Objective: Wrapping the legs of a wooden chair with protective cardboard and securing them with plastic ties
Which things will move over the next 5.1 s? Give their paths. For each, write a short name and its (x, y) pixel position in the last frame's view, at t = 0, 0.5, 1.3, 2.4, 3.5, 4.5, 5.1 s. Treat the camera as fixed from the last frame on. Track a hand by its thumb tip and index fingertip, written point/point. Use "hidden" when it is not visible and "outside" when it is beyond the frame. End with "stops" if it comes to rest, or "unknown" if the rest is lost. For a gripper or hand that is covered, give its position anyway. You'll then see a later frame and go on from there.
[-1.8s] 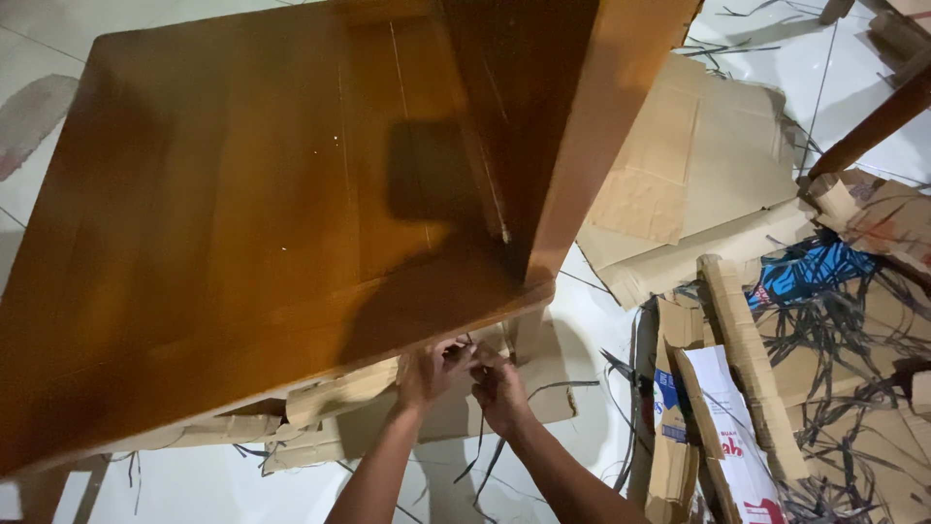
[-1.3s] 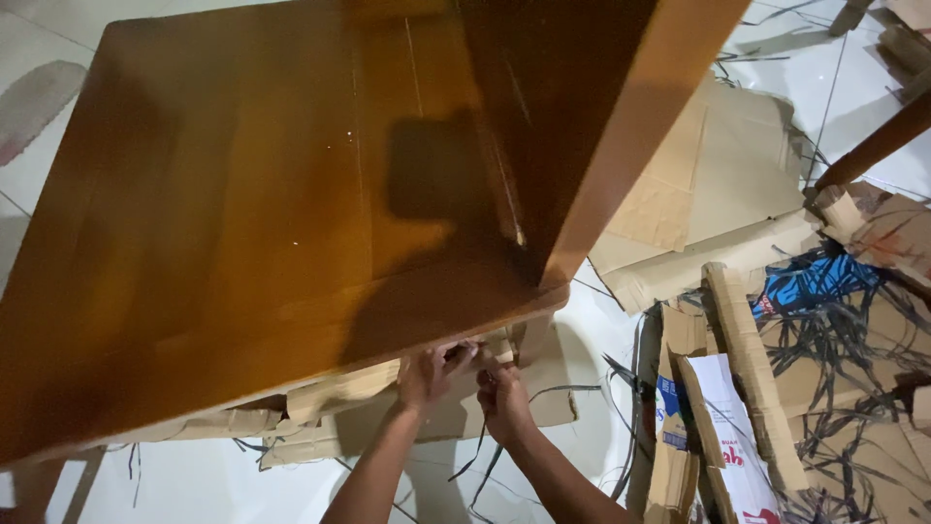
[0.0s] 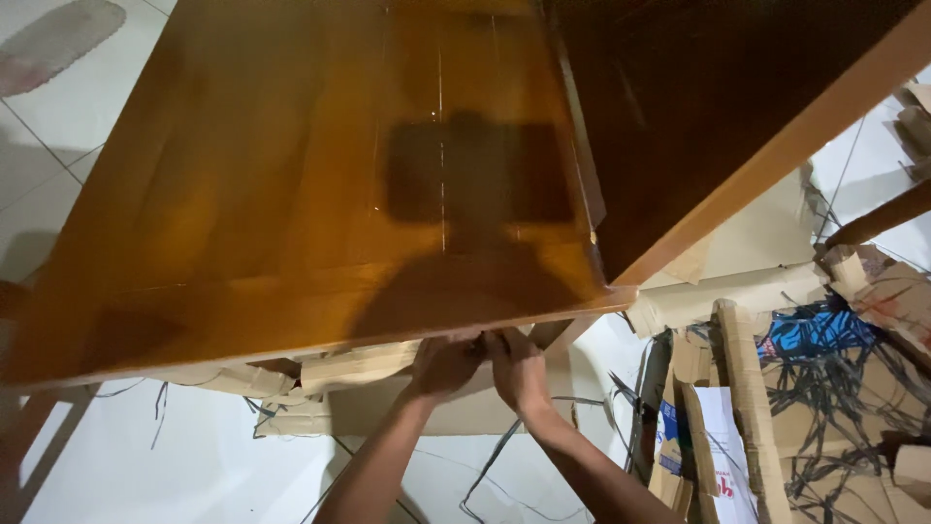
short black plastic tie: (484, 344) (498, 353) (500, 355) (502, 352) (501, 361) stops
left hand: (488, 336)/(478, 359) (495, 343)/(494, 348) (502, 357)/(502, 350) (498, 349)/(499, 348) (468, 352)/(484, 334) (457, 348)/(459, 357) (486, 335)/(494, 339)
right hand: (495, 332)/(494, 344) (515, 372)/(505, 378) (496, 387)/(496, 382) (518, 365)/(514, 372) (511, 374)/(505, 368) (519, 391)/(504, 393) (512, 379)/(496, 390)

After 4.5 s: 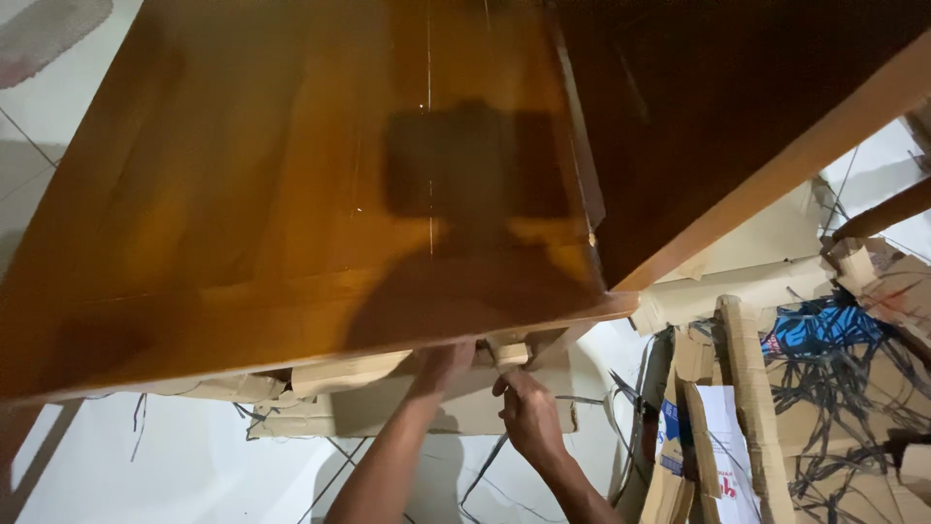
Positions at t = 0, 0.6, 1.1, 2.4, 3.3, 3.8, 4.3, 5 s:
left hand: (453, 347)/(455, 356) (481, 337)/(490, 340) (496, 347)/(482, 345) (490, 357)/(485, 358) (488, 355)/(491, 350) (483, 353)/(490, 349) stops
right hand: (516, 393)/(500, 396) (508, 381)/(493, 392) (503, 382)/(492, 396) (498, 360)/(496, 366) (503, 361)/(496, 360) (502, 358)/(504, 361) (499, 364)/(492, 367) (500, 367)/(496, 377)

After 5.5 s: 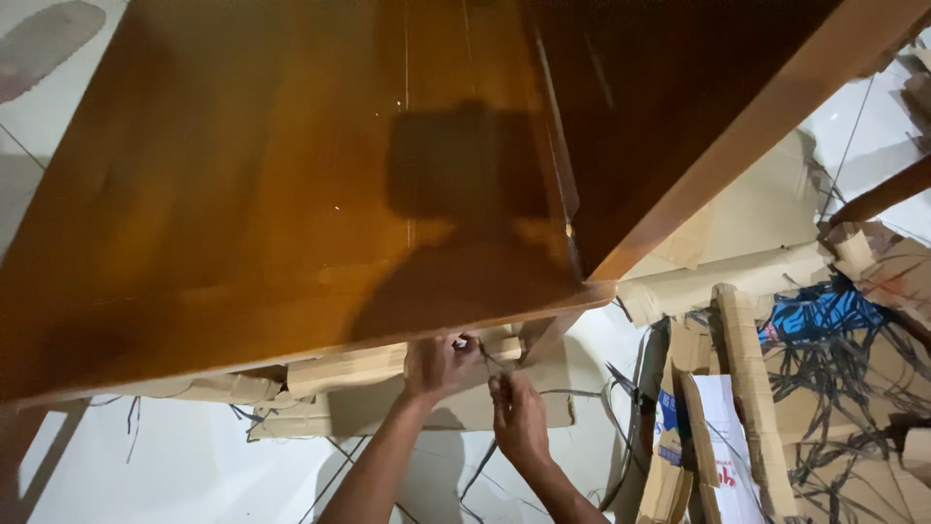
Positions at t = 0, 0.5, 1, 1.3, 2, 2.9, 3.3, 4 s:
white folded cardboard with red print: (714, 450) (714, 450) (714, 450) (714, 450) (714, 450) (714, 450) (746, 479) (750, 491)
left hand: (463, 338)/(461, 350) (473, 356)/(463, 356) (471, 344)/(471, 344) (473, 348)/(473, 334) (495, 473)/(484, 453) (570, 501)/(569, 485) outside outside
right hand: (497, 382)/(501, 390) (500, 391)/(480, 386) (499, 412)/(484, 401) (525, 422)/(514, 413) (575, 459)/(564, 451) (614, 500)/(605, 483) (752, 493)/(761, 483) (799, 491)/(785, 488)

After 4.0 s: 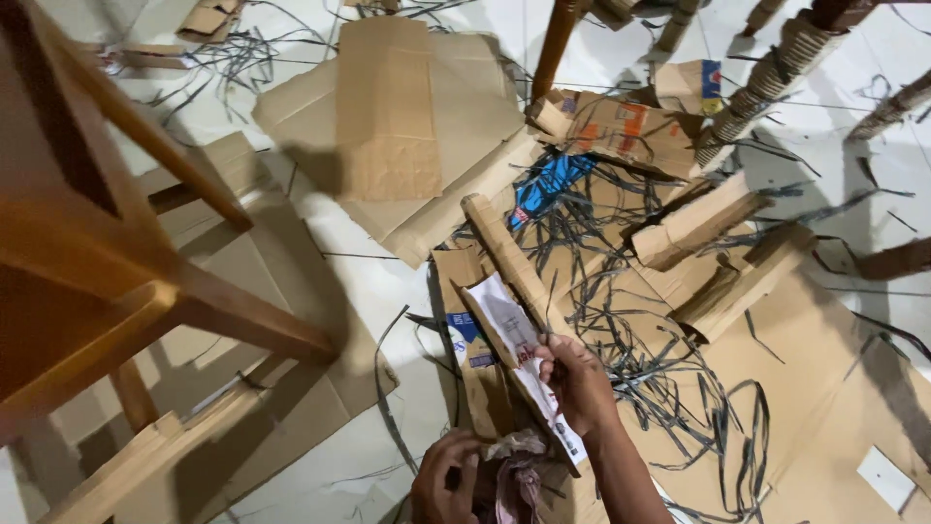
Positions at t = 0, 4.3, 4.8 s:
white folded cardboard with red print: (521, 364) (436, 334) (436, 334)
left hand: (470, 449)/(479, 440) (158, 452)/(145, 454) (166, 459)/(150, 457)

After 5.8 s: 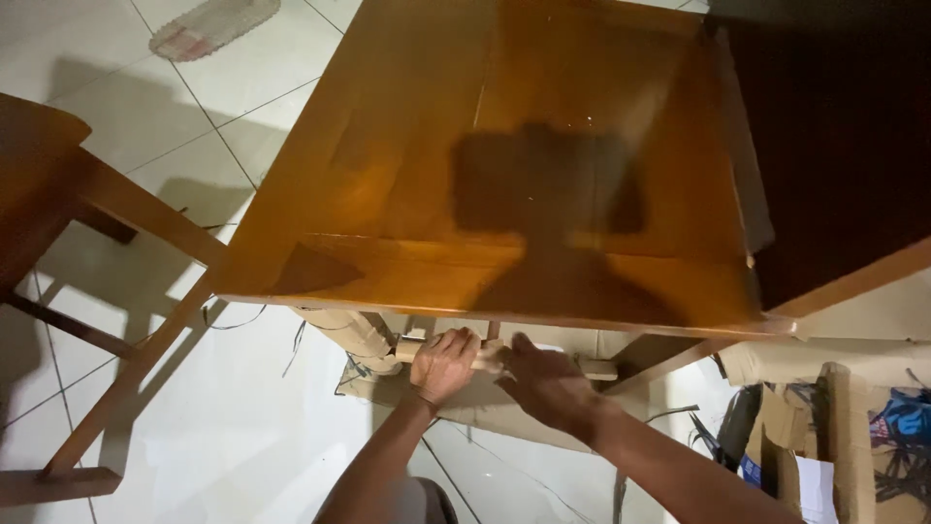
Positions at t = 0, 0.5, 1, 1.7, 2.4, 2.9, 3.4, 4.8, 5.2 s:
thin black plastic tie: (492, 361) (472, 344) (465, 342) (465, 354) (482, 430) (547, 484) (546, 515) (477, 394) (479, 392)
left hand: (464, 351)/(472, 336) (470, 361)/(469, 344) (455, 321)/(447, 338) (451, 368)/(448, 360) (467, 364)/(466, 344) (464, 363)/(472, 351) (471, 387)/(471, 371) (476, 382)/(475, 378) (477, 382)/(477, 382)
right hand: (503, 379)/(495, 368) (475, 365)/(479, 354) (465, 366)/(470, 347) (468, 365)/(475, 358) (485, 450)/(495, 445) (576, 513)/(577, 514) (571, 520)/(563, 517) (469, 408)/(483, 414) (468, 416)/(481, 416)

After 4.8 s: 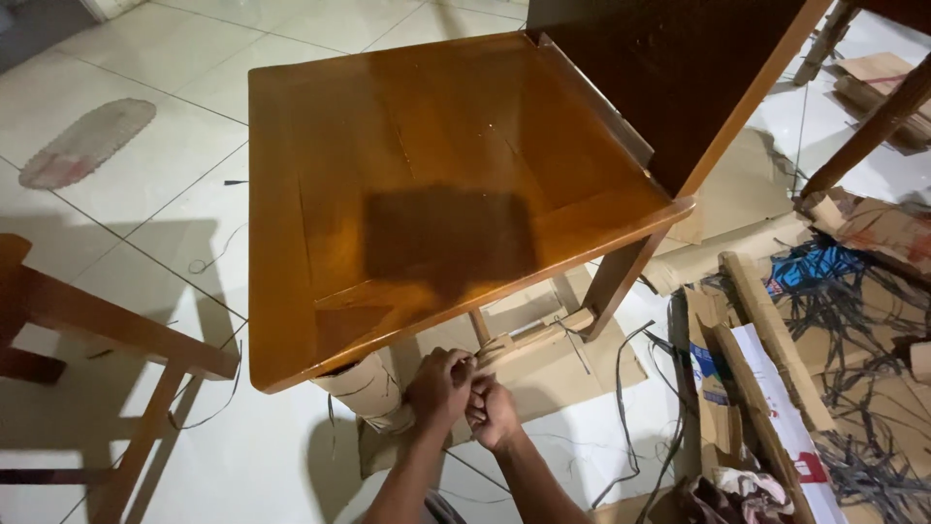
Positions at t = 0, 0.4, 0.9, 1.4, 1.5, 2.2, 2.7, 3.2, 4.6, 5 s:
thin black plastic tie: (474, 376) (476, 372) (480, 370) (483, 368) (483, 367) (482, 365) (475, 366) (476, 368) (464, 388) (458, 386)
left hand: (471, 363)/(468, 361) (471, 361)/(471, 362) (470, 363)/(474, 362) (477, 374)/(479, 367) (479, 375)/(482, 365) (468, 377)/(473, 374) (470, 367)/(470, 368) (468, 383)/(470, 376) (456, 361)/(452, 369) (436, 355)/(438, 365)
right hand: (471, 394)/(486, 393) (474, 398)/(485, 393) (489, 392)/(486, 402) (482, 398)/(480, 400) (483, 397)/(479, 397) (490, 378)/(491, 380) (479, 385)/(477, 387) (483, 371)/(479, 379) (461, 413)/(455, 412) (462, 412)/(451, 413)

